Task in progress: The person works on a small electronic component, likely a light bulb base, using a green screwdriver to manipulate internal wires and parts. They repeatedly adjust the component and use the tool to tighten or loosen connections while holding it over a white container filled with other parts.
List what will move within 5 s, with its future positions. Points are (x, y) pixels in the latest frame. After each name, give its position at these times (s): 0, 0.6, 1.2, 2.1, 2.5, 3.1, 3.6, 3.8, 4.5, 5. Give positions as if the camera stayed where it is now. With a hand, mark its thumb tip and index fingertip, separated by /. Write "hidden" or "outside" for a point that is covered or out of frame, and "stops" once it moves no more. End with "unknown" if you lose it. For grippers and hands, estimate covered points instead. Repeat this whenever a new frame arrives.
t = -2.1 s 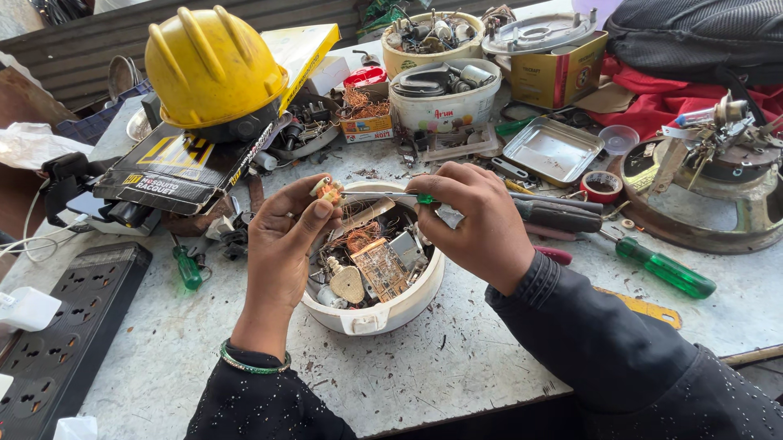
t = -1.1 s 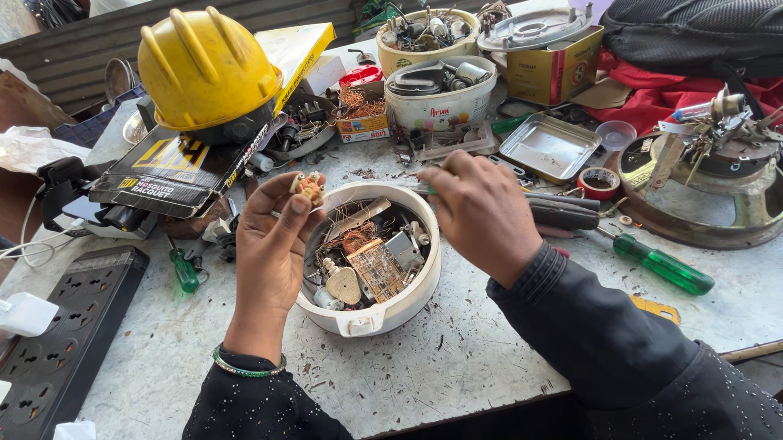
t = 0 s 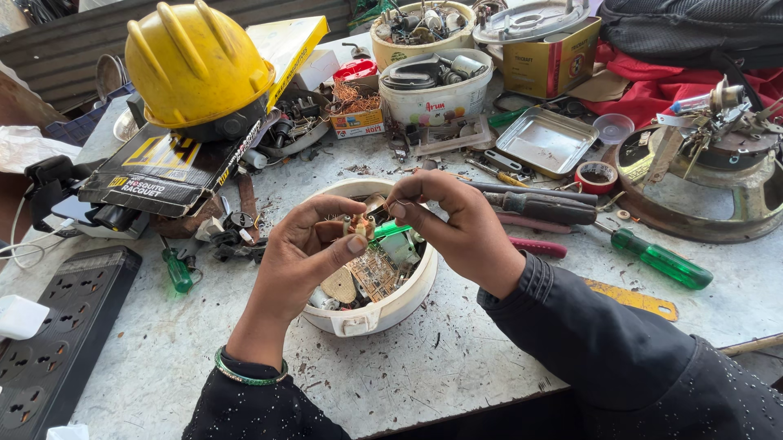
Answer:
small cream plastic bobbin with copper coil: (360, 227) (359, 219) (366, 222) (374, 229) (367, 229) (325, 213) (371, 229) (369, 229) (344, 205) (367, 221)
left hand: (361, 245)/(358, 211) (363, 238)/(359, 204) (371, 242)/(362, 199) (381, 250)/(381, 206) (357, 237)/(374, 209) (308, 206)/(330, 188) (363, 238)/(365, 198) (361, 236)/(367, 199) (336, 214)/(337, 182) (367, 239)/(362, 206)
right hand: (395, 215)/(395, 203) (446, 166)/(435, 154) (381, 245)/(371, 209) (399, 218)/(400, 218) (411, 195)/(403, 196) (413, 186)/(411, 158) (384, 234)/(377, 214) (394, 227)/(393, 217) (388, 226)/(386, 219) (381, 239)/(376, 218)

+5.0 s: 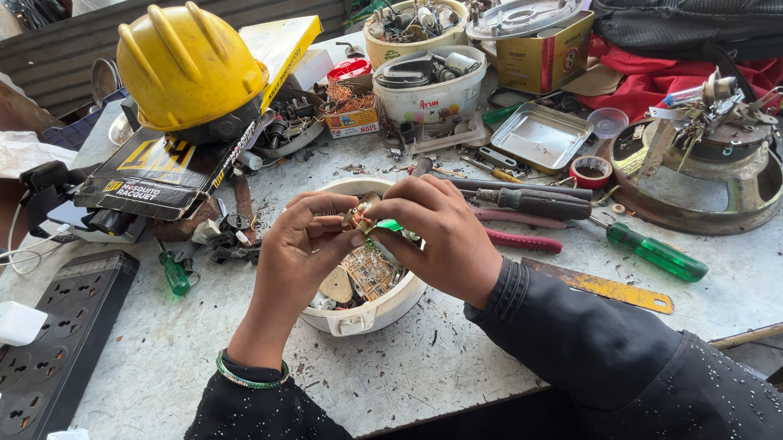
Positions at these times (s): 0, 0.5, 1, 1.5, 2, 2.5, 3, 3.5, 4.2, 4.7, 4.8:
small cream plastic bobbin with copper coil: (360, 219) (353, 215) (362, 224) (359, 220) (345, 215) (353, 232) (354, 228) (358, 222) (326, 209) (344, 221) (344, 224)
left hand: (361, 237)/(355, 204) (359, 234)/(344, 212) (370, 243)/(356, 230) (369, 237)/(351, 225) (341, 240)/(323, 207) (358, 250)/(344, 213) (355, 252)/(348, 211) (357, 240)/(353, 204) (315, 217)/(322, 188) (326, 218)/(344, 205) (329, 220)/(347, 207)
right hand: (375, 237)/(369, 216) (380, 241)/(379, 227) (388, 237)/(369, 223) (383, 247)/(380, 232) (376, 238)/(350, 221) (381, 247)/(375, 225) (379, 252)/(380, 226) (379, 248)/(377, 215) (369, 248)/(366, 230) (372, 227)/(360, 198) (381, 218)/(367, 204)

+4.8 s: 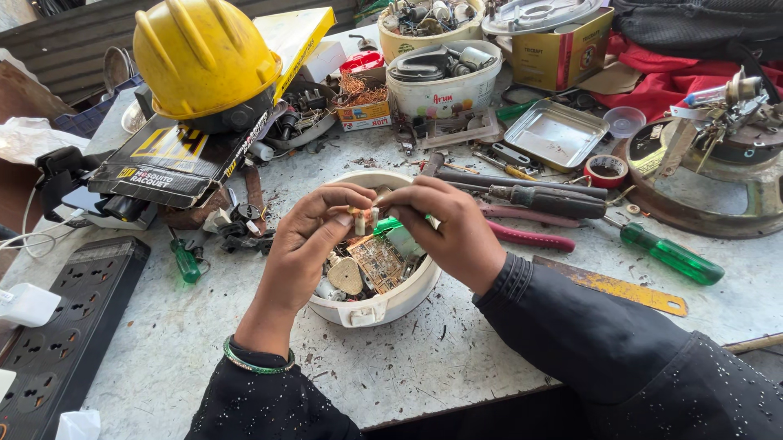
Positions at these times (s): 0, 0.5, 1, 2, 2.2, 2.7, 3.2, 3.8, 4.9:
small cream plastic bobbin with copper coil: (361, 219) (368, 213) (378, 219) (348, 209) (351, 212) (316, 209) (327, 223) (340, 230) (370, 210)
left hand: (346, 214)/(364, 202) (363, 214)/(381, 195) (369, 219)/(389, 201) (336, 220)/(334, 201) (344, 223)/(344, 206) (315, 215)/(309, 201) (314, 223)/(317, 211) (328, 234)/(340, 214) (346, 220)/(355, 196)
right hand: (397, 214)/(384, 199) (405, 209)/(390, 194) (422, 199)/(410, 191) (381, 252)/(375, 233) (374, 252)/(365, 226) (368, 273)/(363, 259) (371, 268)/(376, 247) (387, 222)/(393, 221) (400, 226)/(391, 201)

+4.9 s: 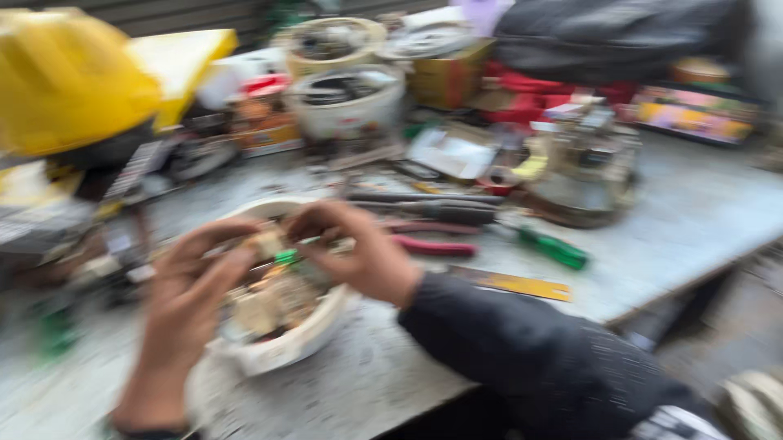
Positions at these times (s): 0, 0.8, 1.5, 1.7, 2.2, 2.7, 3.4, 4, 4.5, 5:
small cream plastic bobbin with copper coil: (267, 241) (261, 252) (252, 251) (254, 250) (250, 254) (257, 270) (229, 250) (230, 244) (250, 247) (239, 244)
left hand: (239, 255)/(248, 228) (239, 250)/(250, 243) (235, 243)/(245, 240) (244, 248)/(245, 236) (243, 267)/(236, 233) (247, 286)/(249, 254) (230, 263)/(221, 238) (233, 264)/(222, 229) (249, 265)/(236, 235) (242, 257)/(229, 237)
right hand: (300, 253)/(288, 229) (294, 272)/(280, 249) (277, 282)/(270, 269) (277, 280)/(273, 268) (290, 276)/(268, 253) (297, 247)/(272, 192) (262, 289)/(254, 275) (267, 298)/(262, 239) (281, 255)/(274, 241) (275, 264)/(276, 252)

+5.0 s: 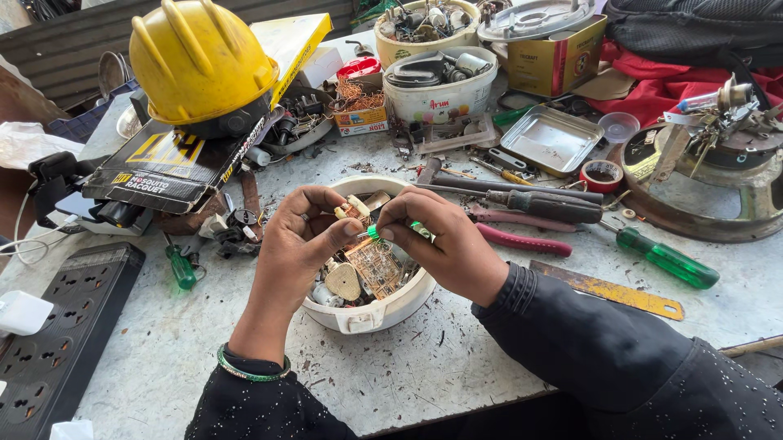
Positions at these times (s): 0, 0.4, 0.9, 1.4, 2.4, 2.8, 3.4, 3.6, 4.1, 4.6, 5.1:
small cream plastic bobbin with copper coil: (352, 213) (373, 234) (339, 205) (358, 211) (368, 210) (372, 216) (378, 220) (374, 216) (371, 217) (362, 212) (375, 226)
left hand: (355, 225)/(343, 205) (370, 251)/(372, 214) (336, 219)/(328, 197) (357, 235)/(348, 196) (369, 232)/(359, 206) (366, 234)/(361, 215) (368, 235)/(366, 213) (365, 231)/(361, 214) (363, 231)/(357, 196) (347, 218)/(361, 190) (370, 249)/(370, 207)
right hand: (383, 235)/(386, 224) (421, 172)/(417, 169) (374, 250)/(360, 229) (384, 233)/(375, 194) (389, 229)/(381, 213) (391, 226)/(389, 211) (400, 229)/(398, 218) (412, 214)/(409, 208) (390, 223)/(390, 210) (399, 215)/(397, 206) (397, 219)/(392, 207)

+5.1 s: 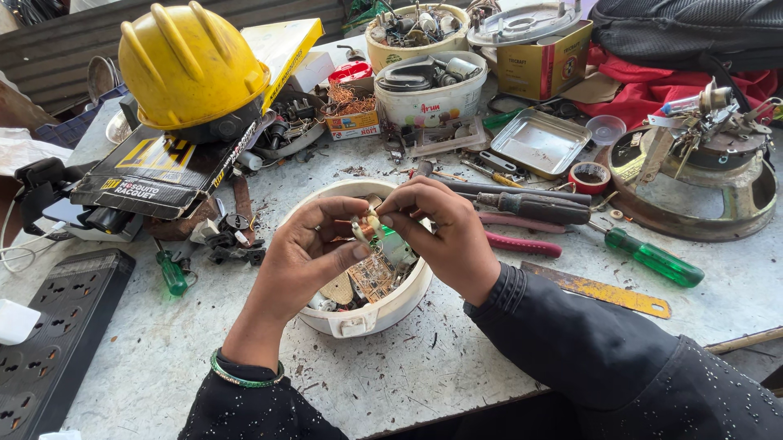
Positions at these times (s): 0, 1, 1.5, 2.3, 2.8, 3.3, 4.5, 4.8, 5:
small cream plastic bobbin with copper coil: (367, 227) (391, 243) (403, 252) (392, 258) (356, 230) (358, 223) (316, 209) (319, 211) (318, 218)
left hand: (363, 251)/(362, 209) (356, 227)/(355, 206) (384, 250)/(384, 215) (397, 277)/(397, 251) (379, 241)/(368, 211) (379, 238)/(361, 211) (306, 215)/(307, 199) (298, 218)/(315, 198) (292, 210)/(319, 209)
right hand: (389, 220)/(383, 209) (409, 248)/(402, 221) (394, 221)/(395, 208) (407, 192)/(408, 183) (390, 237)/(382, 222) (390, 229)/(386, 218) (377, 229)/(366, 226) (397, 201)/(378, 207) (399, 207)/(382, 225)

